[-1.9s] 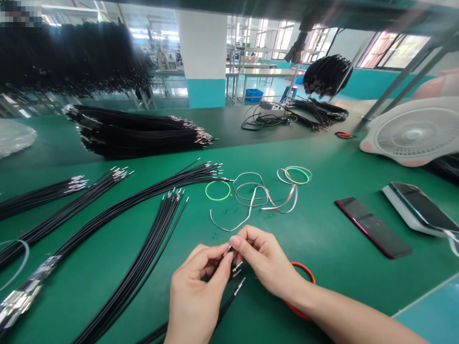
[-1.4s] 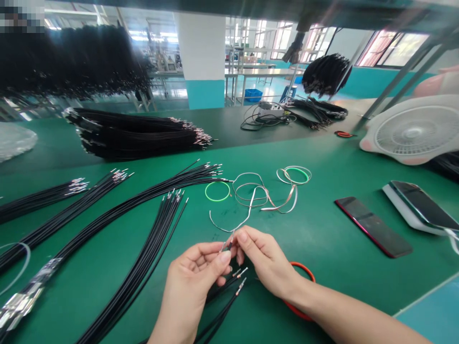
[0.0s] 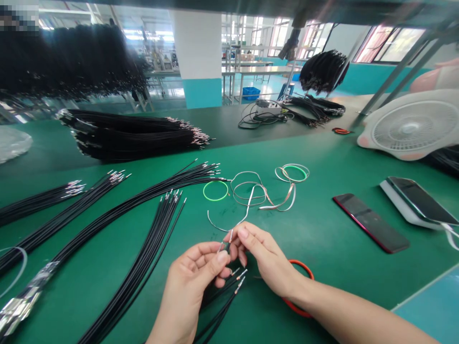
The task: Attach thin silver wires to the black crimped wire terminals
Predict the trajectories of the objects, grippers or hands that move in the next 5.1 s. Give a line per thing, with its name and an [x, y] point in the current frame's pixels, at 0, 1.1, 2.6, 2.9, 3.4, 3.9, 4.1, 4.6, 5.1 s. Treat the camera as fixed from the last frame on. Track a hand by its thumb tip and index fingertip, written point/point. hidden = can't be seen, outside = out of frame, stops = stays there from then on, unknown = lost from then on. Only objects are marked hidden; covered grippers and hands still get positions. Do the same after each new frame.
small bunch of black wires with crimped terminals: [219, 287] [220, 301] [217, 293] [217, 292] [216, 290] [222, 290] [218, 290] [208, 287] [203, 293]
left hand: [230, 249]/[225, 245] [239, 261]/[235, 259] [232, 256]/[225, 250] [232, 254]/[224, 247] [229, 250]/[221, 244] [233, 255]/[225, 248] [232, 253]/[222, 246] [220, 254]/[215, 240] [215, 248]/[218, 244]
right hand: [239, 227]/[227, 240] [242, 260]/[242, 255] [229, 247]/[241, 260] [234, 226]/[239, 262] [234, 226]/[234, 261] [227, 235]/[239, 258] [240, 217]/[239, 257] [227, 233]/[240, 256] [230, 231]/[242, 256]

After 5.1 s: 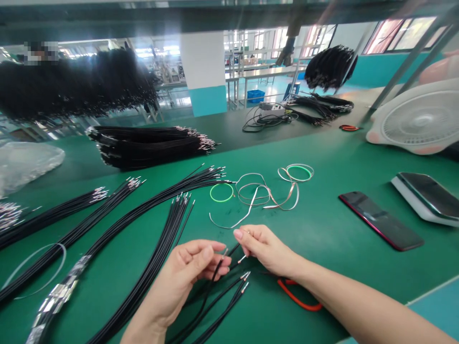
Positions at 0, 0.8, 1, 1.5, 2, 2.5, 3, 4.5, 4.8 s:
small bunch of black wires with crimped terminals: [212, 285] [223, 286] [224, 286] [225, 291] [225, 288] [223, 289] [224, 293] [222, 288] [220, 286]
left hand: [221, 244]/[224, 241] [235, 245]/[234, 265] [236, 246]/[239, 259] [229, 245]/[231, 263] [228, 243]/[229, 262] [229, 244]/[231, 261] [232, 246]/[232, 263] [233, 243]/[228, 264] [227, 239]/[226, 258]
right hand: [235, 229]/[248, 253] [238, 249]/[238, 244] [240, 250]/[240, 250] [242, 250]/[235, 253] [237, 248]/[235, 243] [236, 252]/[237, 246] [241, 248]/[237, 255] [232, 234]/[240, 250] [241, 216]/[237, 241]

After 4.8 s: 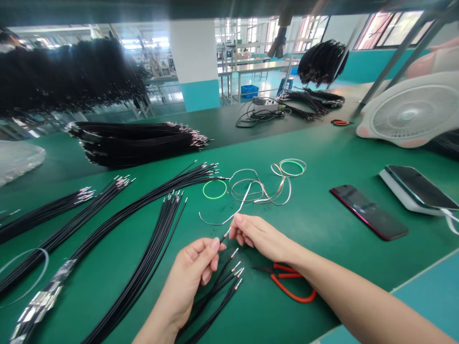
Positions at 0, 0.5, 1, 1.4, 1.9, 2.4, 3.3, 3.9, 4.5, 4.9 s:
small bunch of black wires with crimped terminals: [214, 285] [204, 286] [206, 272] [200, 263] [201, 263] [204, 270] [200, 270] [199, 261] [203, 262] [203, 262]
left hand: [220, 236]/[219, 256] [226, 258]/[215, 259] [224, 277]/[219, 282] [223, 266]/[219, 272] [220, 259]/[215, 266] [231, 278]/[224, 282] [226, 265]/[224, 283] [224, 257]/[222, 264] [229, 261]/[221, 274] [229, 259]/[226, 270]
right hand: [234, 213]/[231, 238] [227, 226]/[235, 245] [231, 244]/[239, 249] [225, 249]/[234, 270] [230, 259]/[233, 263] [232, 247]/[234, 251] [226, 250]/[238, 255] [228, 253]/[219, 238] [223, 251]/[234, 258] [227, 234]/[230, 257]

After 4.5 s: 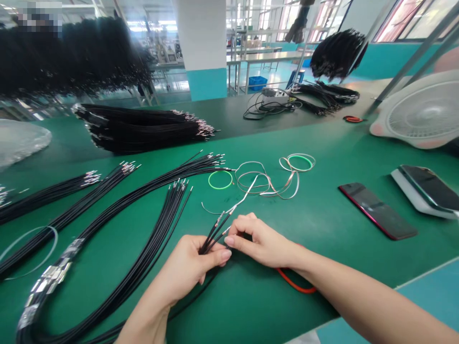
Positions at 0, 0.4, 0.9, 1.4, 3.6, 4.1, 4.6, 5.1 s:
small bunch of black wires with crimped terminals: [206, 248] [206, 249] [208, 249] [211, 255] [250, 286] stops
long thin silver wire: [262, 183] [262, 183] [262, 183] [262, 183] [262, 183] [267, 174] [249, 190] [226, 218]
translucent white wire sleeve strip: [227, 213] [227, 213] [227, 213] [227, 213] [227, 213] [226, 206] [199, 220] [175, 213]
left hand: [232, 249]/[224, 261] [232, 247]/[228, 258] [233, 251]/[227, 263] [224, 231]/[229, 244] [207, 244]/[208, 232] [222, 205]/[217, 213] [173, 214]/[177, 205] [150, 209]/[153, 201]
right hand: [226, 239]/[237, 246] [231, 223]/[233, 246] [229, 235]/[236, 249] [234, 223]/[240, 240] [222, 241]/[223, 240] [248, 195]/[240, 173] [224, 224]/[225, 233] [232, 217]/[225, 215]

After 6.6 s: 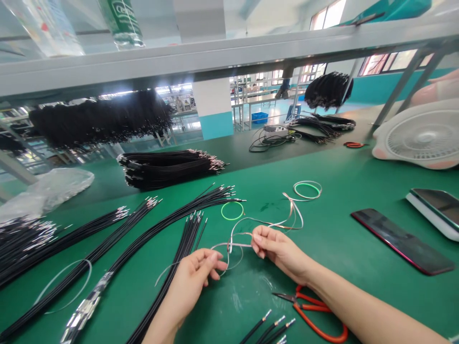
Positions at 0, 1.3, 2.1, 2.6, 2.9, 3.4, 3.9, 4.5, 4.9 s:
long thin silver wire: [251, 234] [249, 232] [277, 217] [279, 213] [279, 212] [283, 212] [287, 218] [285, 221] [290, 215]
translucent white wire sleeve strip: [201, 254] [200, 242] [192, 217] [205, 246] [202, 246] [190, 255] [186, 268] [86, 264] [81, 258]
left hand: [222, 251]/[224, 256] [233, 261]/[227, 235] [168, 237]/[169, 244] [206, 246]/[208, 240] [201, 246]/[203, 240] [235, 254]/[234, 243] [232, 249]/[235, 252] [19, 270]/[10, 265] [234, 252]/[237, 266]
right hand: [253, 233]/[256, 241] [257, 237]/[261, 242] [318, 192]/[323, 193] unknown

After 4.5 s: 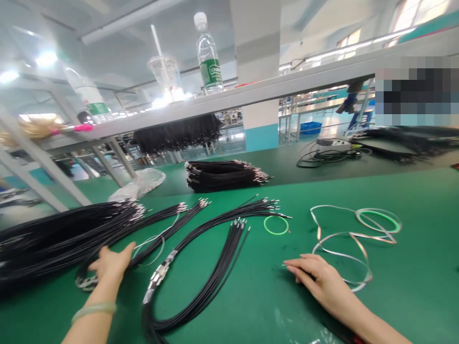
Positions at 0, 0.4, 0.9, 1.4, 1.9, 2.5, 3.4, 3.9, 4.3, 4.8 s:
left hand: [131, 229]/[127, 225] [276, 261]/[278, 276] [277, 266]/[281, 271] [280, 267]/[283, 276] [275, 270]/[280, 268] [277, 270]/[278, 266] [275, 265]/[276, 265] [276, 268]/[279, 263] [277, 270]/[282, 270] [275, 270]/[281, 270]
right hand: [288, 266]/[280, 263] [299, 269]/[283, 263] [284, 272]/[277, 270] [284, 276]/[286, 279] [284, 271]/[285, 277] [285, 269]/[283, 273] [285, 268]/[283, 271] [285, 267]/[284, 270] [285, 269]/[278, 256] [286, 272]/[275, 253]

